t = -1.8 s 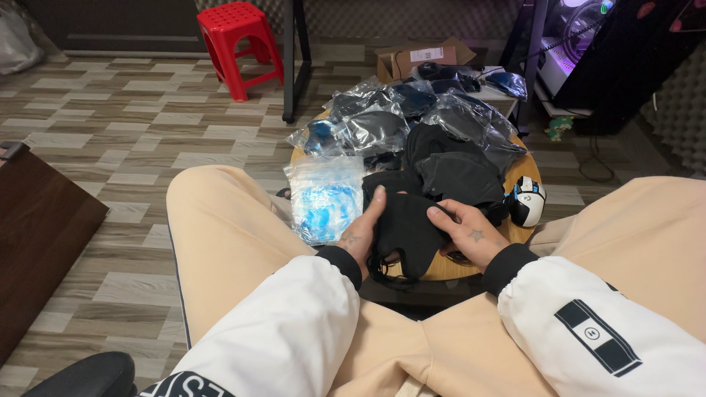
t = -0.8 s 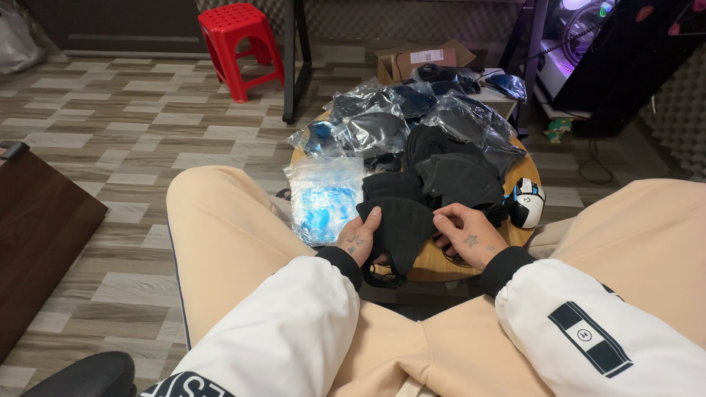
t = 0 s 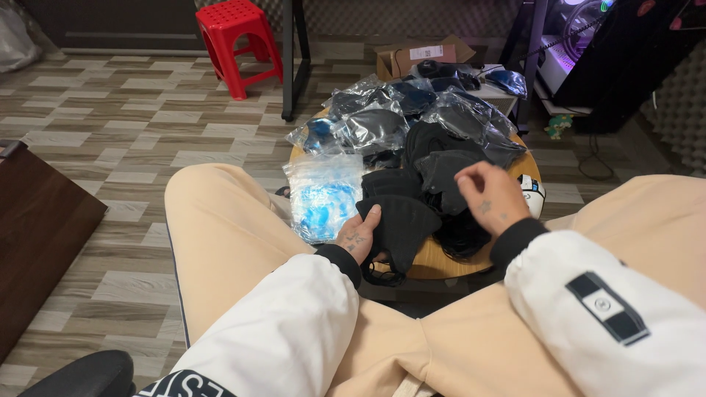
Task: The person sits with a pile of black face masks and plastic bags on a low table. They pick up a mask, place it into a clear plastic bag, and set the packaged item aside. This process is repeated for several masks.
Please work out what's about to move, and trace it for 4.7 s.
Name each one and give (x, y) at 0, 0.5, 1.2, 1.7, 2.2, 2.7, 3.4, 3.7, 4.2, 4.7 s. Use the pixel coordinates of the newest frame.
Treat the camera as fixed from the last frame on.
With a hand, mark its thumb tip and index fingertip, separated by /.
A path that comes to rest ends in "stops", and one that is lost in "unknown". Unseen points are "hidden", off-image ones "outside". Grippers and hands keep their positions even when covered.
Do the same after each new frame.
black face mask: (450, 174) (450, 174) (454, 175) (475, 176) (407, 228) (407, 228) (405, 225) (405, 226) (396, 224) (397, 223)
left hand: (381, 203)/(372, 211) (377, 203)/(368, 211) (378, 204)/(368, 212) (377, 200)/(363, 209) (392, 198)/(384, 205) (396, 178)/(385, 210) (371, 179)/(394, 177) (378, 178)/(404, 184) (377, 201)/(366, 211) (380, 198)/(369, 207)
right hand: (463, 177)/(459, 176) (466, 189)/(463, 180) (482, 172)/(483, 161) (507, 159)/(505, 154) (421, 205)/(423, 198) (423, 204)/(427, 197) (423, 201)/(415, 215) (424, 203)/(419, 214) (442, 192)/(443, 191) (455, 190)/(456, 185)

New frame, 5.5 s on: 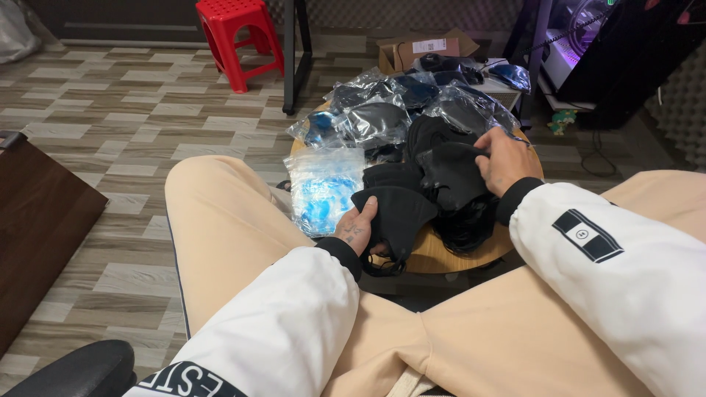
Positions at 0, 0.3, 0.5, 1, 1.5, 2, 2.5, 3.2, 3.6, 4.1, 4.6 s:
black face mask: (456, 170) (466, 167) (477, 170) (415, 228) (415, 226) (410, 222) (408, 217) (412, 224) (397, 215) stops
left hand: (379, 191)/(365, 200) (378, 192)/(366, 201) (371, 194)/(361, 202) (384, 194)/(377, 201) (394, 202)/(382, 207) (390, 195)/(383, 204) (372, 174)/(395, 173) (412, 197)/(400, 205) (383, 191)/(368, 199) (375, 192)/(362, 198) (373, 193)/(359, 198)
right hand: (481, 160)/(481, 148) (498, 149)/(496, 141) (507, 148)/(505, 143) (423, 202)/(423, 199) (427, 200)/(430, 198) (428, 198)/(429, 198) (425, 200)/(415, 207) (425, 200)/(422, 205) (458, 181)/(458, 177) (460, 190)/(460, 184) (476, 161)/(474, 148)

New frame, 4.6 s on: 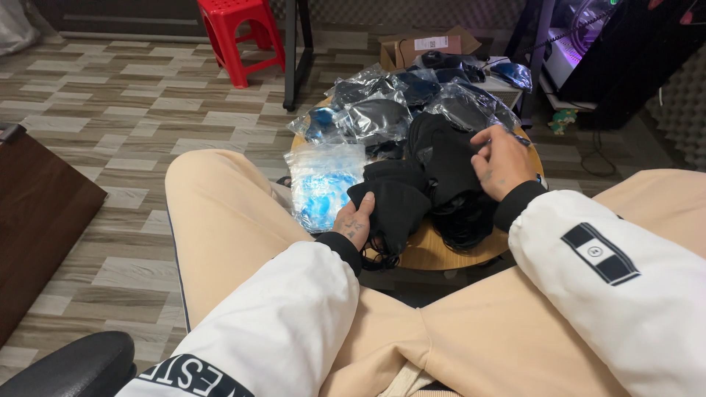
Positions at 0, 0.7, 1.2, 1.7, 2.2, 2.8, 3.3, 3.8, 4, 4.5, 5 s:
stack of black face masks: (393, 212) (391, 215) (404, 222) (406, 218) (404, 213) (401, 213) (393, 212) (395, 211) (395, 211) (390, 210) (399, 224)
black face mask: (455, 165) (420, 213) (414, 212) (412, 212) (409, 208) (405, 211) (395, 211) (398, 210) (398, 209) (395, 208) hidden
black face mask: hidden (461, 161) (461, 161) (461, 161) (461, 161) (461, 161) (461, 161) (454, 168) (460, 167) (464, 173) (410, 217)
left hand: (374, 190)/(359, 195) (383, 185)/(368, 192) (412, 169)/(398, 200) (398, 173)/(398, 190) (370, 165)/(391, 166) (404, 193)/(382, 202) (383, 195)/(366, 201) (386, 194)/(370, 198) (384, 195)/(368, 200) (378, 192)/(363, 197) (406, 193)/(394, 198)
right hand: (477, 159)/(476, 146) (431, 195)/(421, 186) (428, 196)/(432, 191) (426, 192)/(424, 203) (423, 188)/(416, 204) (424, 184)/(427, 192) (456, 185)/(460, 179) (477, 173)/(472, 166) (482, 163)/(482, 148) (483, 158)/(480, 157) (427, 197)/(432, 192)

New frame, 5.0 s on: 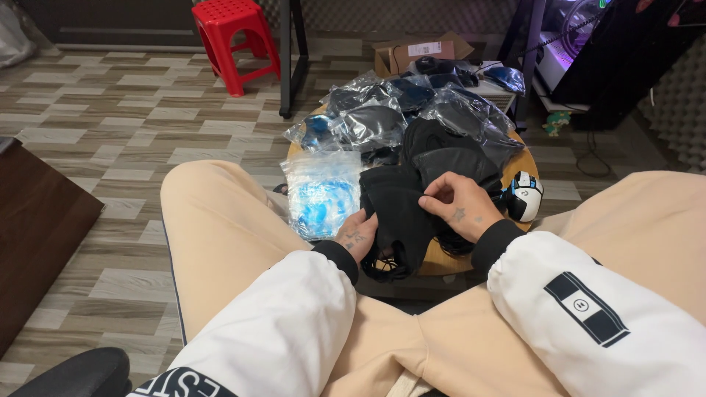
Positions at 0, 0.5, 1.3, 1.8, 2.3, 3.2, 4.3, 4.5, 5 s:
stack of black face masks: (395, 228) (402, 224) (412, 225) (424, 197) (455, 173) (451, 176) (445, 145) (438, 151) (424, 167)
black face mask: (402, 223) (403, 223) (410, 224) (423, 199) (458, 173) (454, 171) (446, 143) (438, 148) (423, 165)
clear plastic bag: (322, 193) (322, 193) (322, 193) (322, 193) (322, 193) (329, 187) (384, 182) (388, 196) (399, 178)
left hand: (401, 197)/(390, 203) (398, 185)/(382, 200) (379, 181)/(393, 189) (392, 195)/(389, 194) (312, 180)/(301, 178) (309, 185)/(296, 179) (388, 180)/(380, 182) (404, 185)/(395, 183) (408, 160)/(398, 152)
right hand: (423, 201)/(428, 196) (422, 196)/(425, 199) (424, 195)/(424, 205) (418, 196)/(420, 195) (458, 170)/(458, 174) (458, 178)/(459, 182) (450, 147)/(450, 133) (442, 159)/(436, 144) (443, 169)/(445, 161)

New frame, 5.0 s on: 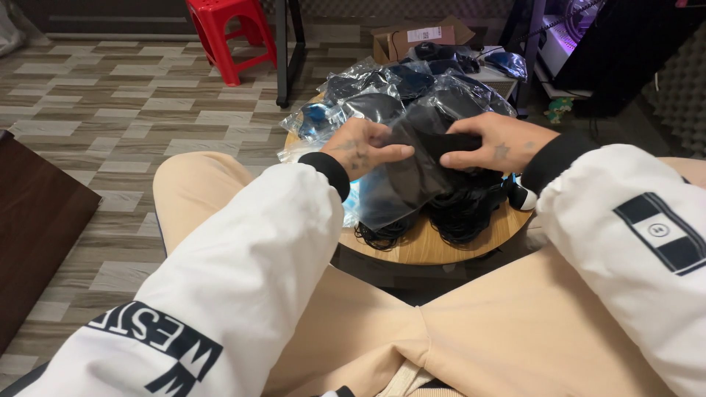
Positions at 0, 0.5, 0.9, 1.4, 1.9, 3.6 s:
stack of black face masks: (425, 158) (410, 191) (415, 171) (404, 157) (429, 158) hidden
black face mask: (425, 158) (410, 191) (415, 171) (404, 157) (429, 158) hidden
clear plastic bag: (399, 171) (413, 186) (422, 167) (415, 143) (429, 141) hidden
left hand: (408, 151)/(398, 143) (416, 155)/(393, 115) (400, 176)/(391, 162) (389, 160)/(377, 152) (404, 152)/(388, 152) (369, 167)/(371, 166)
right hand: (444, 160)/(446, 152) (436, 192)/(426, 183) (433, 179)/(433, 183) (478, 145)/(475, 140) (440, 182)/(434, 183) outside

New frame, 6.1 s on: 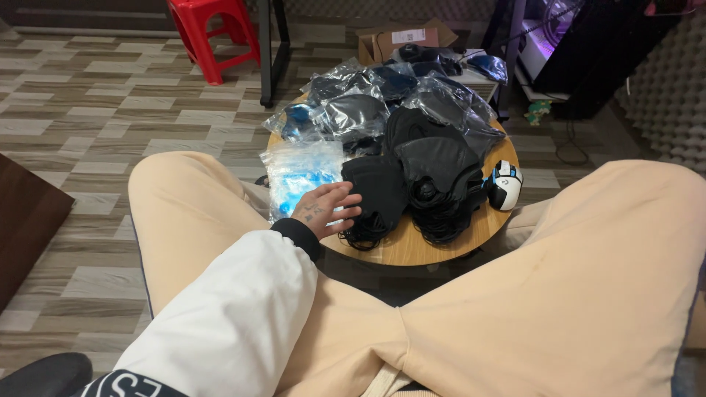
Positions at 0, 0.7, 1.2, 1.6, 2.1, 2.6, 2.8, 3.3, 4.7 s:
black face mask: (437, 163) (437, 163) (436, 163) (452, 150) (390, 221) (370, 224) (370, 225) (369, 224) (373, 229)
black face mask: hidden hidden hidden hidden (432, 165) (432, 165) (432, 165) (433, 168) (380, 218)
left hand: (346, 189)/(349, 185) (351, 202)/(355, 198) (353, 206)/(357, 201) (361, 201)/(361, 197) (403, 196)/(388, 198) (367, 204)/(356, 208) (366, 207)/(356, 209) (365, 204)/(354, 207) (380, 177)/(371, 197)
right hand: (670, 85)/(665, 87) (439, 169)/(438, 166) (457, 153)/(461, 136) (483, 125)/(482, 120) (407, 199)/(399, 195) (445, 171)/(441, 167) (443, 182)/(438, 174) (463, 162)/(463, 149) (402, 197)/(401, 199)

